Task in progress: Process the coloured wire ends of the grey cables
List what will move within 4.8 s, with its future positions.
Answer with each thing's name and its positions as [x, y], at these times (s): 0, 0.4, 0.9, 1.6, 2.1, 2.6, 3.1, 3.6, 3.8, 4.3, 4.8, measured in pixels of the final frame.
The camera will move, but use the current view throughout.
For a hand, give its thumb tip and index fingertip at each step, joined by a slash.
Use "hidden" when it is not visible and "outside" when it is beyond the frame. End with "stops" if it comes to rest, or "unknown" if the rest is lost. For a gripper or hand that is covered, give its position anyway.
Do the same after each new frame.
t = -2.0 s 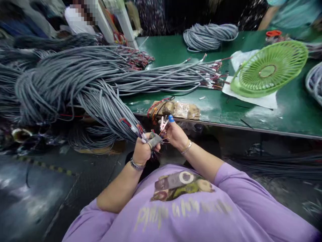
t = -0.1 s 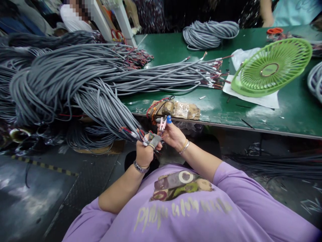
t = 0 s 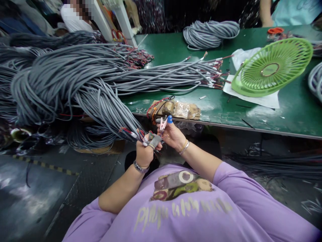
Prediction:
left hand: [159, 137]/[159, 141] [156, 139]/[156, 142] [157, 136]/[157, 140] [156, 137]/[156, 141] [156, 142]/[156, 146] [157, 146]/[158, 150] [162, 144]/[159, 153] [160, 142]/[159, 150] [159, 143]/[158, 150] [156, 140]/[157, 147] [158, 135]/[158, 142]
right hand: [168, 114]/[160, 123] [167, 116]/[160, 123] [166, 115]/[160, 124] [169, 115]/[160, 123] [164, 139]/[162, 137] [162, 137]/[160, 139] [159, 138]/[158, 139] [161, 140]/[161, 139] [159, 141]/[161, 140] [165, 132]/[163, 134] [169, 113]/[160, 123]

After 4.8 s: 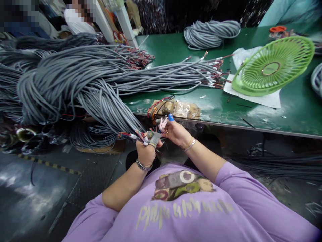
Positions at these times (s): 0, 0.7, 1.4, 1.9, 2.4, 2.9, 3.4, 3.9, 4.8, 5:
left hand: [159, 134]/[159, 141] [158, 136]/[158, 143] [163, 145]/[162, 150] [164, 146]/[162, 149] [159, 140]/[160, 145] [155, 139]/[156, 144] [159, 135]/[159, 140] [162, 135]/[158, 144] [158, 134]/[158, 139] [159, 134]/[159, 141]
right hand: [169, 113]/[160, 122] [171, 114]/[161, 124] [162, 137]/[163, 138] [160, 138]/[162, 139] [159, 137]/[159, 137] [165, 129]/[165, 135] [168, 118]/[164, 127] [168, 113]/[160, 122] stops

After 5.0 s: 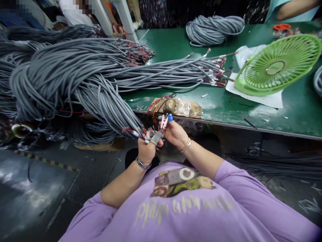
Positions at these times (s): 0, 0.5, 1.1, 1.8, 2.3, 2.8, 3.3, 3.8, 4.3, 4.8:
grey cable bundle with coloured wire ends: [112, 109] [112, 110] [112, 110] [114, 111] [102, 114] [98, 124] [97, 120] [103, 116] [106, 113] [106, 114]
left hand: [160, 133]/[159, 140] [156, 136]/[157, 140] [159, 133]/[160, 136] [156, 137]/[157, 141] [159, 147]/[158, 138] [157, 158]/[155, 144] [154, 154]/[153, 146] [163, 150]/[159, 148] [159, 151]/[158, 154] [150, 141]/[151, 147]
right hand: [169, 111]/[162, 120] [168, 114]/[163, 121] [168, 112]/[162, 119] [174, 116]/[167, 124] [168, 144]/[166, 143] [160, 147]/[160, 144] [159, 150]/[161, 149] [160, 141]/[166, 140] [155, 142]/[161, 141] [153, 141]/[156, 141]

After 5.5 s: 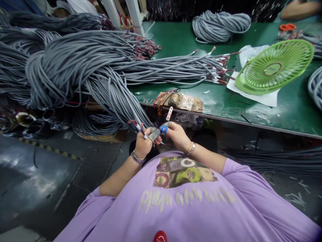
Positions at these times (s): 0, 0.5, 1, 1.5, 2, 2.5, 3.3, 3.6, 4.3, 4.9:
grey cable bundle with coloured wire ends: [121, 102] [121, 102] [122, 101] [122, 101] [123, 101] [122, 102] [122, 98] [125, 96] [128, 94] [126, 96]
left hand: [159, 130]/[160, 138] [162, 132]/[160, 140] [161, 131]/[161, 139] [158, 130]/[158, 137] [158, 131]/[158, 138] [159, 132]/[159, 139] [161, 129]/[159, 135] [168, 127]/[166, 133] [168, 125]/[165, 131] [168, 125]/[165, 130]
right hand: [160, 128]/[163, 130] [159, 127]/[162, 129] [160, 127]/[163, 129] [161, 130]/[162, 130] [159, 129]/[162, 129] [158, 129]/[163, 130] [173, 116]/[170, 121] [173, 111]/[172, 118] [175, 108]/[171, 117] [174, 105]/[166, 113]

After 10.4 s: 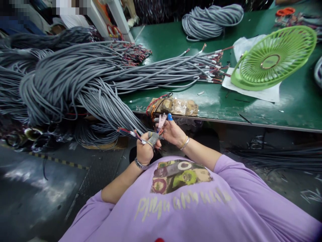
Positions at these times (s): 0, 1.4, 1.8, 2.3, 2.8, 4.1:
left hand: [157, 134]/[158, 139] [156, 135]/[157, 138] [156, 134]/[158, 137] [154, 137]/[155, 141] [158, 142]/[159, 147] [162, 134]/[161, 140]
right hand: [167, 113]/[157, 121] [165, 113]/[160, 121] [165, 113]/[160, 120] [169, 115]/[162, 124] [158, 138]/[161, 137] [165, 111]/[158, 120]

